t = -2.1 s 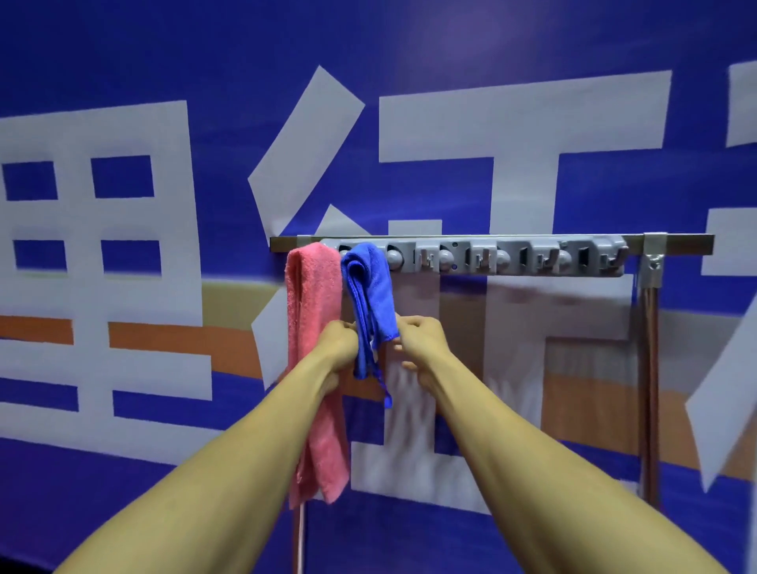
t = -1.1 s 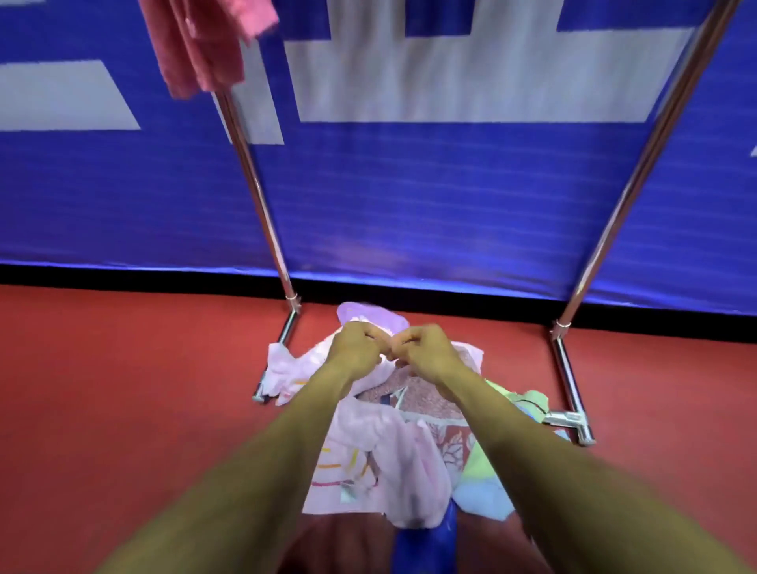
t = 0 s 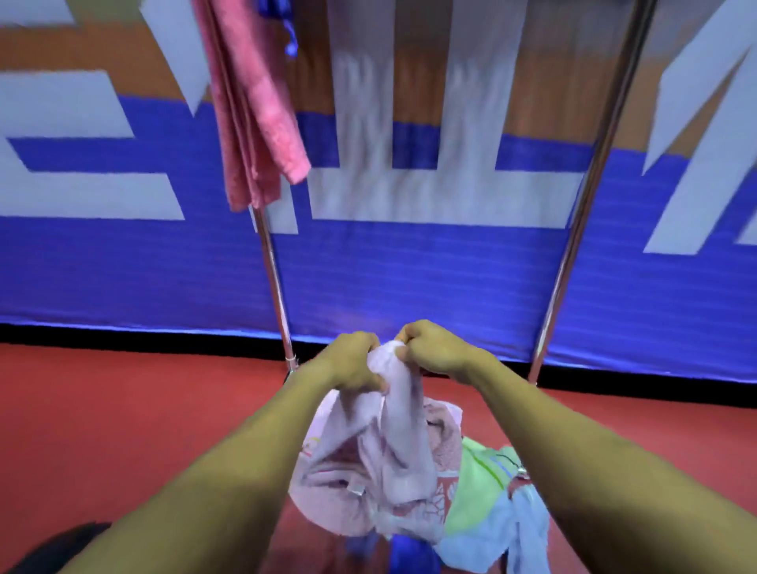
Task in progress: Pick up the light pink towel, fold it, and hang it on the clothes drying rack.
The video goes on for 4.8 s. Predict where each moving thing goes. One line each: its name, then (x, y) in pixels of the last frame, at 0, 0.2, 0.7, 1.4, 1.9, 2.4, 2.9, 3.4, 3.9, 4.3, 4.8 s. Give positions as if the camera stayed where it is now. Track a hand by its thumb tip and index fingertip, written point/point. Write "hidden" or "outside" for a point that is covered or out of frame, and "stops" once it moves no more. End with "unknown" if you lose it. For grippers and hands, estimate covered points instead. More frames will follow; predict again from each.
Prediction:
light pink striped towel: (376, 436) (427, 404) (423, 379) (368, 407) (397, 371) (403, 364) (383, 353) (413, 359) (384, 381) (401, 378) (387, 372)
left hand: (386, 389)/(374, 360) (381, 340)/(380, 316) (392, 312)/(387, 355) (384, 295)/(373, 307) (387, 354)/(390, 359) (404, 329)/(391, 340) (381, 276)/(380, 283) (402, 332)/(404, 279) (382, 289)/(379, 295) (355, 317)/(342, 325) (302, 271)/(297, 295)
right hand: (408, 355)/(402, 358) (411, 306)/(405, 309) (423, 290)/(421, 296) (377, 311)/(395, 323) (421, 287)/(427, 303) (416, 276)/(408, 281) (393, 303)/(409, 323) (437, 274)/(426, 288) (376, 323)/(391, 313) (446, 276)/(440, 283) (470, 313)/(463, 319)

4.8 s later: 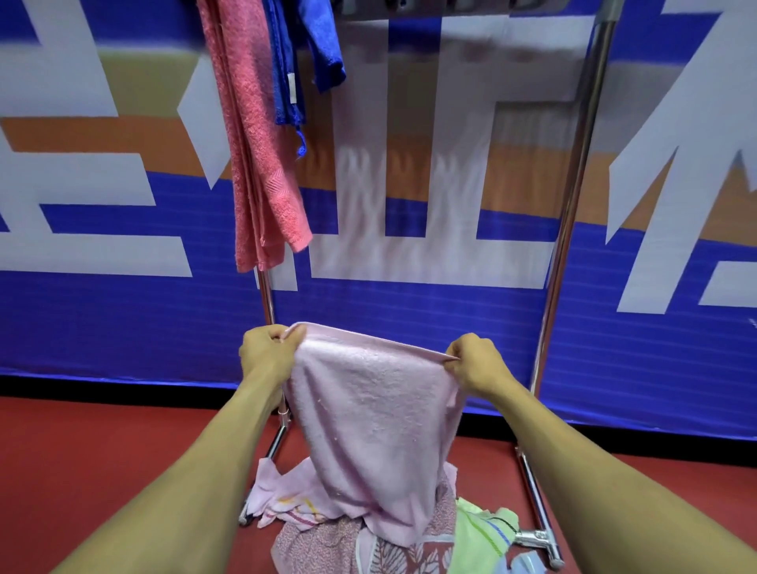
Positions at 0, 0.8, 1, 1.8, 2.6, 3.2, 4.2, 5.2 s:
light pink striped towel: (376, 426) (372, 432) (380, 432) (386, 436) (386, 435) (388, 435) (371, 410) (366, 425)
left hand: (301, 328)/(295, 350) (356, 341)/(364, 345) (362, 343)/(376, 340) (388, 340)/(392, 349) (370, 350)/(379, 338) (375, 342)/(384, 345) (317, 317)/(326, 314) (314, 332)/(327, 327)
right hand: (458, 368)/(451, 374) (393, 370)/(386, 351) (406, 372)/(379, 351) (391, 343)/(406, 362) (380, 345)/(389, 351) (380, 339)/(390, 348) (419, 333)/(421, 314) (413, 353)/(424, 353)

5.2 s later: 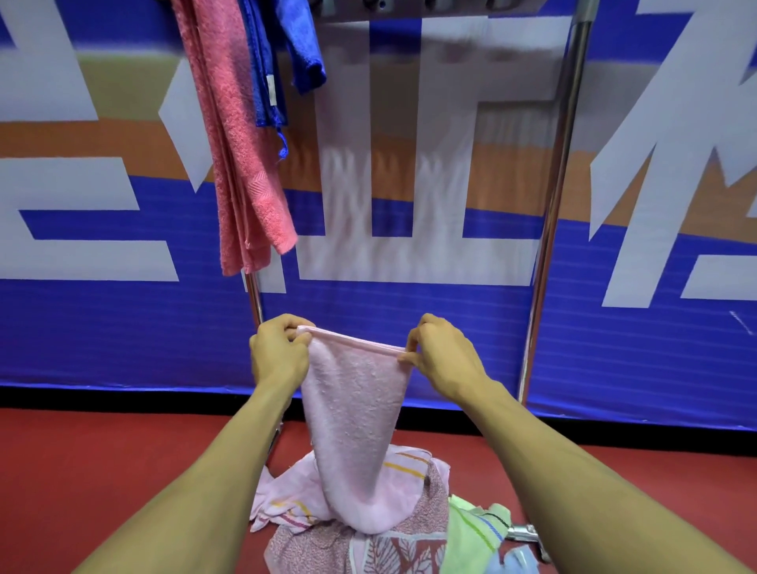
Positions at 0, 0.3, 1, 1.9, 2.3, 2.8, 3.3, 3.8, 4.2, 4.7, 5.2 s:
light pink striped towel: (354, 426) (367, 423) (367, 432) (375, 442) (376, 430) (371, 419) (363, 373) (357, 373) (387, 419) (369, 386) (404, 454)
left hand: (300, 334)/(313, 329) (308, 330)/(319, 326) (316, 342)/(323, 344) (390, 364)/(369, 353) (364, 334)/(366, 330) (365, 311)/(357, 329) (274, 291)/(282, 312) (226, 315)/(231, 326) (372, 345)/(376, 339) (353, 320)/(337, 345) (377, 353)/(379, 367)
right hand: (400, 352)/(411, 353) (413, 349)/(417, 341) (420, 348)/(418, 358) (393, 360)/(373, 358) (382, 346)/(386, 344) (371, 358)/(377, 349) (366, 386)/(398, 388) (385, 374)/(402, 373) (367, 376)/(372, 378) (381, 394)/(403, 399) (376, 362)/(385, 370)

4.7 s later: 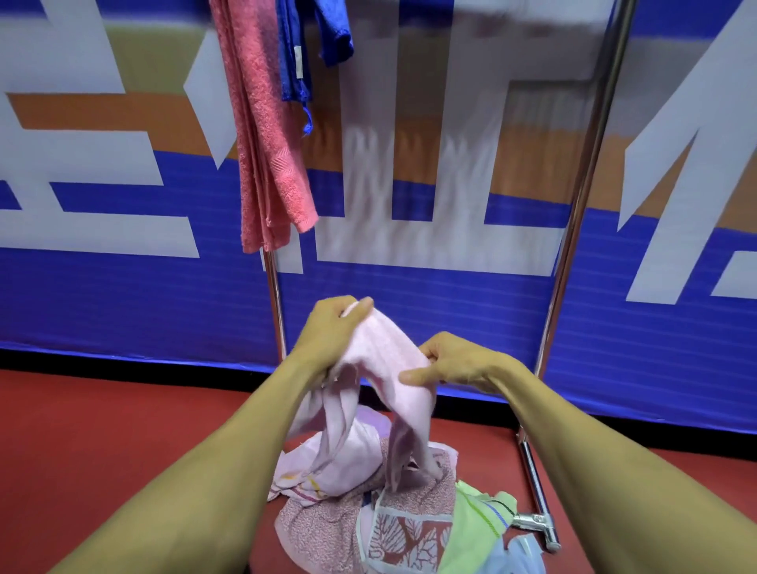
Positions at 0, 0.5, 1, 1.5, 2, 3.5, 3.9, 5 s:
light pink striped towel: (384, 367) (417, 435) (392, 389) (388, 370) (399, 363) (383, 94) (377, 114) (370, 78)
left hand: (371, 301)/(354, 325) (394, 335)/(395, 349) (389, 331)/(372, 350) (370, 309)/(341, 328) (398, 331)/(378, 366) outside outside (369, 220)/(377, 235)
right hand: (396, 376)/(417, 382) (392, 343)/(402, 352) (401, 340)/(417, 360) (400, 357)/(418, 373) (405, 322)/(399, 339) outside outside (390, 200)/(390, 223)

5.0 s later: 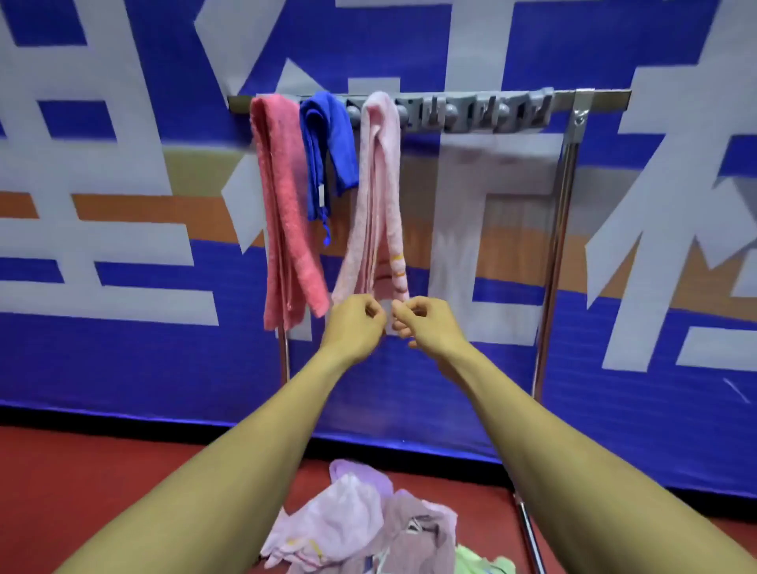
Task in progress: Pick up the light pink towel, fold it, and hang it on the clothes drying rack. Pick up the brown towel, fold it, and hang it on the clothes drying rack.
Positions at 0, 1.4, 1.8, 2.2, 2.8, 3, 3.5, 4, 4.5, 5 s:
brown leaf-patterned towel: (412, 535) (396, 551) (388, 544) (373, 509) (393, 499) (388, 496) (388, 510) (364, 501) (376, 491) (378, 497)
left hand: (375, 316)/(382, 328) outside (400, 498)/(397, 489) (376, 405)/(384, 395) (390, 423)/(379, 432) (385, 428)/(376, 432) (394, 420)/(393, 423) (376, 411)/(373, 421) (370, 434)/(353, 435) (389, 416)/(388, 418)
right hand: (393, 302)/(392, 321) (398, 571)/(385, 563) (404, 495)/(408, 494) (399, 414)/(406, 411) (404, 404)/(414, 410) (411, 402)/(412, 404) (401, 399)/(398, 411) (396, 403)/(397, 406) (429, 384)/(431, 396) (384, 425)/(391, 426)

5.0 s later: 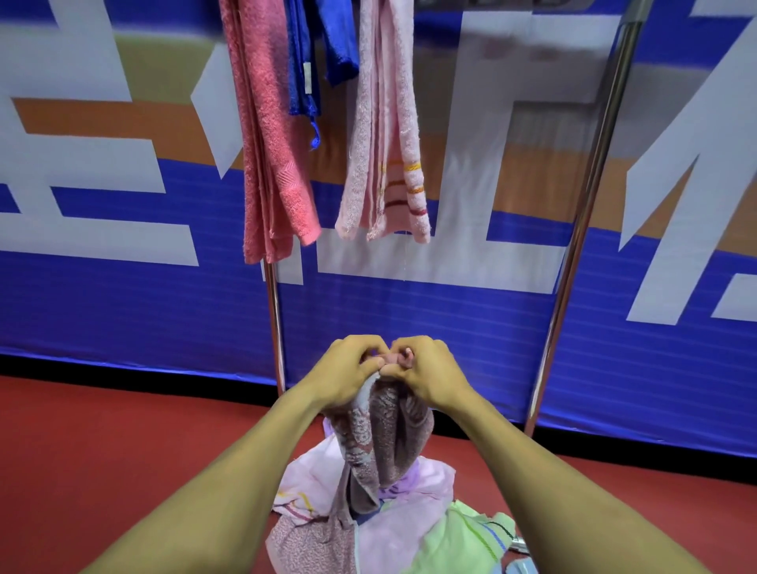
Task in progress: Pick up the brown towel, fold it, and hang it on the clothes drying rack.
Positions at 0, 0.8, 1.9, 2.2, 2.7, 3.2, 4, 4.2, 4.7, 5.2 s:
brown leaf-patterned towel: (374, 447) (369, 416) (379, 448) (378, 448) (372, 446) (373, 437) (370, 439) (382, 434) (385, 436) (392, 423)
left hand: (388, 361)/(387, 363) (313, 309)/(313, 316) (383, 345)/(391, 340) (377, 338)/(380, 339) (366, 338)/(377, 339) (334, 331)/(340, 332) (329, 311)/(342, 311) (339, 320)/(349, 320) (411, 389)/(413, 388) (382, 417)/(359, 418)
right hand: (382, 371)/(390, 371) (446, 326)/(449, 332) (372, 337)/(377, 346) (380, 350)/(368, 343) (401, 371)/(416, 379) (411, 361)/(431, 362) (423, 319)/(438, 330) (419, 320)/(429, 317) (425, 312)/(424, 318) (446, 306)/(441, 309)

